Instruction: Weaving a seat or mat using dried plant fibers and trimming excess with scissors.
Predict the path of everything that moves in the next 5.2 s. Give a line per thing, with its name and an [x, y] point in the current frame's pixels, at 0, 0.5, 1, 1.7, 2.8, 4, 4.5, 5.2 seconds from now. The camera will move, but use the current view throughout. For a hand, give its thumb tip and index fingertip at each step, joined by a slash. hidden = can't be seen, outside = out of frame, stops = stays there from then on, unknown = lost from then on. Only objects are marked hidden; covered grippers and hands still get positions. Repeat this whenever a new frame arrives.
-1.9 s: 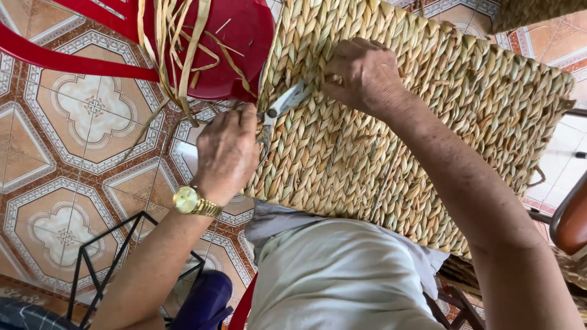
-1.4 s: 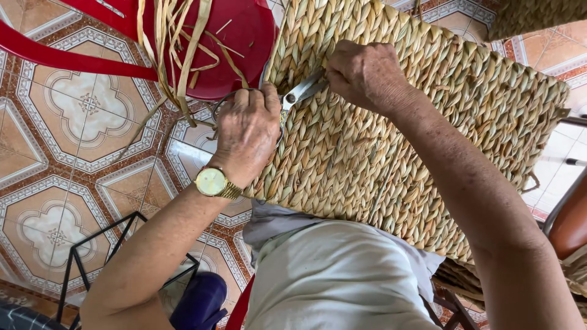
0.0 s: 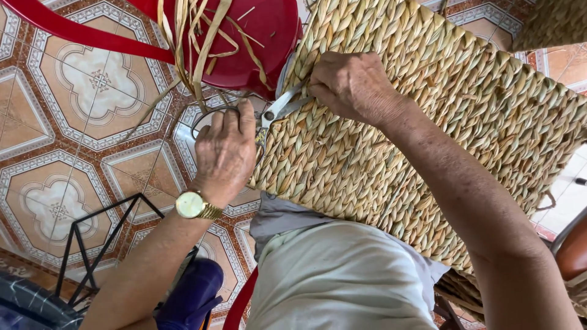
metal scissors: [269, 116] [277, 107] [284, 99] [224, 103] [259, 115] [268, 105] [237, 104] [284, 86]
left hand: [243, 129]/[240, 99] [252, 119]/[252, 86] [261, 110]/[257, 81] [228, 128]/[210, 100] [237, 132]/[233, 107] [246, 119]/[242, 101] [235, 129]/[218, 97] [256, 98]/[258, 73]
right hand: [314, 86]/[322, 84] [318, 75]/[326, 83] [315, 73]/[324, 81] unknown

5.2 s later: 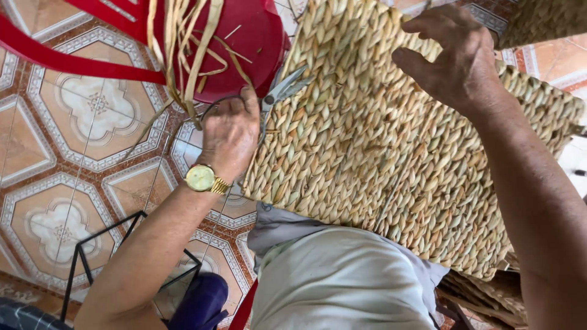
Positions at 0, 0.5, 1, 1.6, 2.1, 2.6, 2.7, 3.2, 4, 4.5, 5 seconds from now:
metal scissors: [269, 101] [289, 107] [342, 110] [347, 106] [342, 103] [356, 101] [364, 100] [381, 95] [367, 109] [368, 93] [339, 129]
left hand: [243, 114]/[243, 91] [271, 124]/[269, 91] [312, 115]/[318, 97] [320, 105]/[322, 86] [314, 103]/[317, 89] [325, 104]/[336, 82] [334, 101]/[345, 79] [349, 99]/[361, 77] [337, 113]/[345, 89] [339, 99]/[342, 84] [312, 128]/[319, 108]
right hand: [397, 55]/[408, 33] [384, 90]/[387, 83] [388, 91]/[390, 94] [405, 82]/[408, 84] [450, 45]/[442, 47] [422, 82]/[425, 83] [428, 76]/[429, 82] [425, 80]/[427, 85] [424, 85]/[423, 88] [451, 72]/[449, 66] [394, 113]/[396, 119]

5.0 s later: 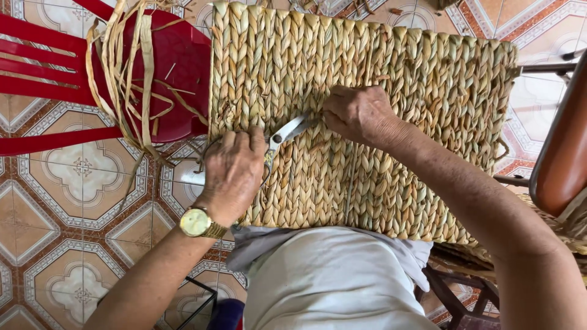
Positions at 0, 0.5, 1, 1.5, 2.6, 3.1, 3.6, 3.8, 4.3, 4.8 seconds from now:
metal scissors: [277, 138] [278, 134] [289, 129] [245, 139] [387, 119] [372, 118] [248, 136] [241, 158] [240, 154] [271, 131]
left hand: [250, 145]/[250, 125] [254, 147]/[253, 122] [258, 137]/[261, 122] [226, 158]/[223, 130] [356, 124]/[366, 103] [349, 121]/[350, 108] [225, 155]/[222, 125] [219, 185]/[216, 145] [217, 175]/[214, 144] [243, 143]/[243, 124]
right hand: [330, 105]/[335, 110] [336, 101]/[338, 108] [333, 104]/[328, 107] [364, 126]/[362, 87] [430, 108]/[434, 107] [444, 100]/[443, 103] [343, 122]/[341, 114] [309, 141]/[301, 125] [304, 109]/[297, 114] [304, 101]/[310, 102]

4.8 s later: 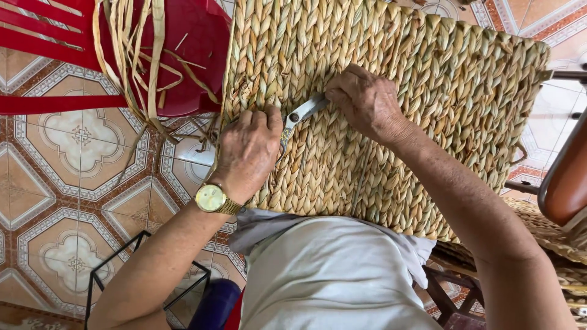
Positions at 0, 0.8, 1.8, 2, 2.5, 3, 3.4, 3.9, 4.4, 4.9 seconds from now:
metal scissors: [293, 117] [222, 113] [205, 75] [209, 57] [209, 47] [170, 18] [203, 25] [199, 13] outside [186, 64]
rectangular woven fiber panel: [374, 117] [383, 124] [382, 115] [379, 118] [383, 122] [378, 122] [375, 124] [374, 121] [374, 122] [358, 103]
left hand: [264, 127]/[266, 107] [241, 127]/[234, 122] [205, 101]/[188, 80] [197, 88]/[182, 55] [194, 75]/[181, 47] [173, 48]/[165, 45] [201, 60]/[190, 55] [200, 38]/[191, 35] [204, 2]/[197, 2] [168, 90]/[163, 69]
right hand: [329, 90]/[334, 92] [526, 143]/[514, 152] [528, 141]/[512, 152] [530, 141]/[511, 151] [539, 128]/[548, 121] [362, 10]/outside outside outside outside outside/[301, 2]

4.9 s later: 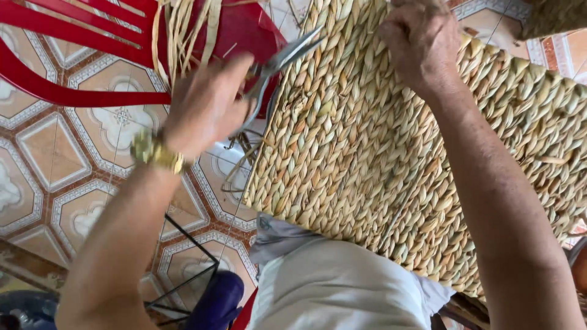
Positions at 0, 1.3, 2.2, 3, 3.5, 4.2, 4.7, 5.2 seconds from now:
metal scissors: [267, 70] [238, 160] [313, 106] [344, 65] [386, 127] [398, 116] [427, 134] [277, 82]
rectangular woven fiber panel: [417, 142] [418, 141] [432, 151] [442, 157] [442, 157] [442, 157] [442, 157] [423, 138]
left hand: [243, 90]/[244, 70] [234, 175]/[225, 157] [292, 134]/[292, 98] [315, 70]/[318, 54] [356, 130]/[368, 106] [371, 130]/[379, 105] [395, 129]/[408, 112] [294, 103]/[290, 80]
right hand: [392, 24]/[388, 34] [364, 41]/[376, 24] [437, 78]/[439, 67] [516, 82]/[514, 82] [468, 113]/[465, 113] [527, 115]/[526, 114] [480, 126]/[478, 131] outside

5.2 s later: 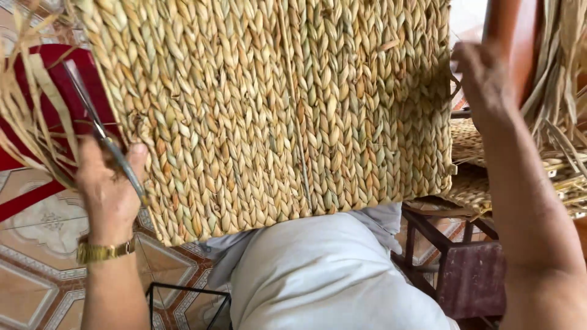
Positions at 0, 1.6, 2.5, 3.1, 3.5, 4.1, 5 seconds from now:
metal scissors: [101, 134] [79, 66] [179, 130] [201, 165] [213, 151] [191, 146] [226, 169]
rectangular woven fiber panel: [284, 96] [317, 54] [318, 89] stops
left hand: [139, 140]/[113, 124] [97, 62]/[100, 76] [165, 157]/[150, 129] [196, 195]/[174, 162] [185, 170]/[182, 147] [185, 167]/[167, 145] [208, 190]/[194, 160]
right hand: [464, 44]/[461, 42] outside [253, 126]/[245, 109] [244, 122]/[242, 118] [242, 121]/[243, 119] [357, 38]/[365, 47] [285, 150]/[278, 141]

